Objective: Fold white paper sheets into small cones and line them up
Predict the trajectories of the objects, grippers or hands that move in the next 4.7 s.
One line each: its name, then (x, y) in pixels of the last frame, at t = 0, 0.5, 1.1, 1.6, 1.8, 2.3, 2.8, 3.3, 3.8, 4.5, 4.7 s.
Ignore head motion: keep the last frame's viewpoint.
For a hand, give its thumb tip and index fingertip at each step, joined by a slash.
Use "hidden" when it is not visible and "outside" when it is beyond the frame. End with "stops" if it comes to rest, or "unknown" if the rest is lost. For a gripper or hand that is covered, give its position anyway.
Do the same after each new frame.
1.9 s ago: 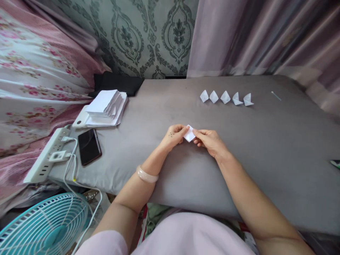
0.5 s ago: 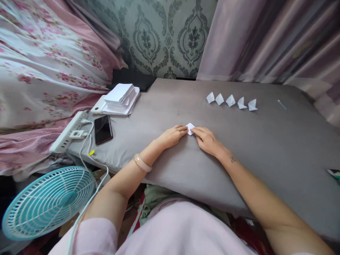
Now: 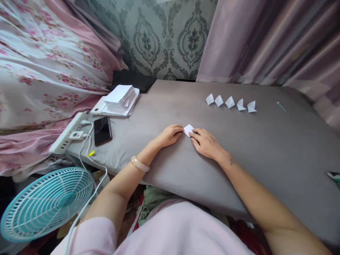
left hand: (181, 134)/(186, 132) (187, 133)/(185, 131) (184, 129)/(184, 131) (185, 128)/(184, 130) (185, 128)/(184, 130) (185, 128)/(183, 130) (185, 128)/(183, 130) (186, 127)/(190, 127) (186, 127)/(190, 127) (183, 128)/(182, 131) (183, 128)/(181, 131)
right hand: (193, 139)/(188, 135) (191, 135)/(189, 132) (195, 129)/(194, 132) (195, 129)/(195, 131) (194, 129)/(195, 132) (195, 128)/(196, 132) (195, 128)/(196, 132) (195, 130)/(198, 131) (192, 130)/(187, 128) (190, 133)/(187, 131) (190, 133)/(187, 131)

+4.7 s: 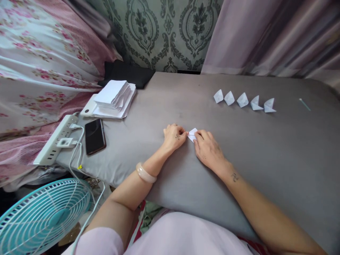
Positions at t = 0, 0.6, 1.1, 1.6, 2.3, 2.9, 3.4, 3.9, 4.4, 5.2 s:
left hand: (187, 133)/(185, 136) (186, 133)/(184, 137) (188, 133)/(186, 136) (195, 129)/(188, 127) (197, 133)/(192, 132) (197, 133)/(193, 132) (195, 132)/(193, 133) (192, 135)/(191, 136) (189, 136)/(188, 138) (189, 134)/(187, 137)
right hand: (195, 140)/(192, 136) (195, 142)/(191, 135) (194, 138)/(191, 137) (195, 137)/(195, 131) (197, 132)/(196, 131) (207, 126)/(204, 127) (206, 128)/(204, 131) (203, 136)/(198, 136) (201, 138)/(198, 137) (201, 134)/(201, 137)

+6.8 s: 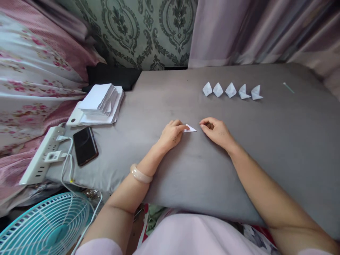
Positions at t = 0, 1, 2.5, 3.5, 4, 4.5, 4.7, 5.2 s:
folded white paper: (190, 129) (185, 128) (191, 124) (189, 118) (187, 116) (188, 120) (189, 120) (190, 125)
left hand: (181, 129)/(189, 130) (179, 130)/(178, 132) (193, 130)/(190, 126) (188, 116)/(185, 119) (188, 118)/(185, 116) (187, 119)/(186, 117) (189, 120)/(188, 118) (191, 122)/(185, 130)
right hand: (201, 127)/(198, 126) (195, 136)/(186, 133) (190, 126)/(190, 124) (199, 114)/(194, 115) (190, 120)/(191, 119) (189, 120)/(191, 121) (190, 120)/(189, 120) (192, 124)/(188, 126)

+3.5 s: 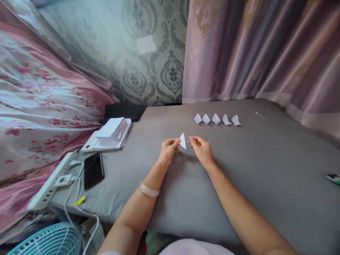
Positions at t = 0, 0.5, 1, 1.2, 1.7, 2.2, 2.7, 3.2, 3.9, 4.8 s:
folded white paper: (183, 141) (181, 139) (182, 142) (183, 143) (183, 146) (184, 148) (184, 143) (182, 146) (182, 145) (180, 148)
left hand: (182, 139)/(180, 142) (181, 141)/(180, 140) (181, 142)/(181, 140) (182, 142)/(182, 141) (183, 144)/(180, 151) (184, 147)/(181, 149) (184, 144)/(179, 144) (183, 143)/(183, 144) (182, 140)/(181, 143) (182, 144)/(179, 144)
right hand: (190, 138)/(187, 139) (184, 143)/(185, 142) (183, 143)/(185, 144) (184, 142)/(183, 143) (184, 146)/(182, 148) (186, 146)/(185, 151) (184, 144)/(188, 144) (182, 145)/(186, 141) (180, 144)/(180, 150) (181, 149)/(178, 146)

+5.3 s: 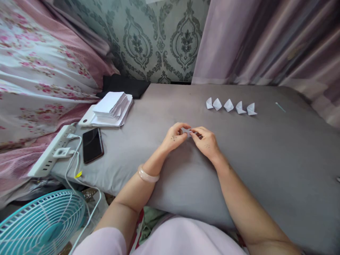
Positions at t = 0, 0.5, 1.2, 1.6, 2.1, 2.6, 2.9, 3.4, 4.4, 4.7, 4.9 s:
left hand: (187, 133)/(190, 129) (189, 134)/(191, 132) (189, 135)/(193, 132) (189, 136)/(191, 134) (183, 133)/(187, 130) (181, 139)/(187, 137) (182, 136)/(185, 137) (186, 135)/(183, 134) (189, 131)/(187, 126) (189, 129)/(187, 124) (188, 128)/(185, 120)
right hand: (192, 133)/(188, 131) (193, 132)/(189, 130) (194, 133)/(189, 130) (194, 134)/(190, 131) (195, 134)/(188, 132) (195, 139)/(187, 135) (194, 138)/(188, 135) (190, 136)/(189, 136) (192, 130)/(188, 129) stops

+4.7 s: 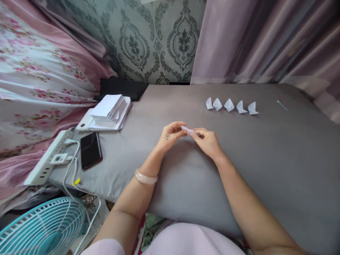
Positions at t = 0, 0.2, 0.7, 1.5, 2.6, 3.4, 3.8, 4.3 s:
left hand: (189, 132)/(186, 126) (188, 131)/(185, 122) (187, 131)/(184, 130) (182, 128)/(181, 129) (190, 130)/(187, 132) (185, 128)/(182, 134) (185, 125)/(182, 134) (187, 128)/(185, 132)
right hand: (191, 133)/(189, 133) (190, 133)/(187, 135) (186, 135)/(186, 137) (184, 136)/(188, 141) (185, 137)/(186, 138) (183, 138)/(184, 141) (182, 138)/(181, 141) (182, 135)/(183, 139)

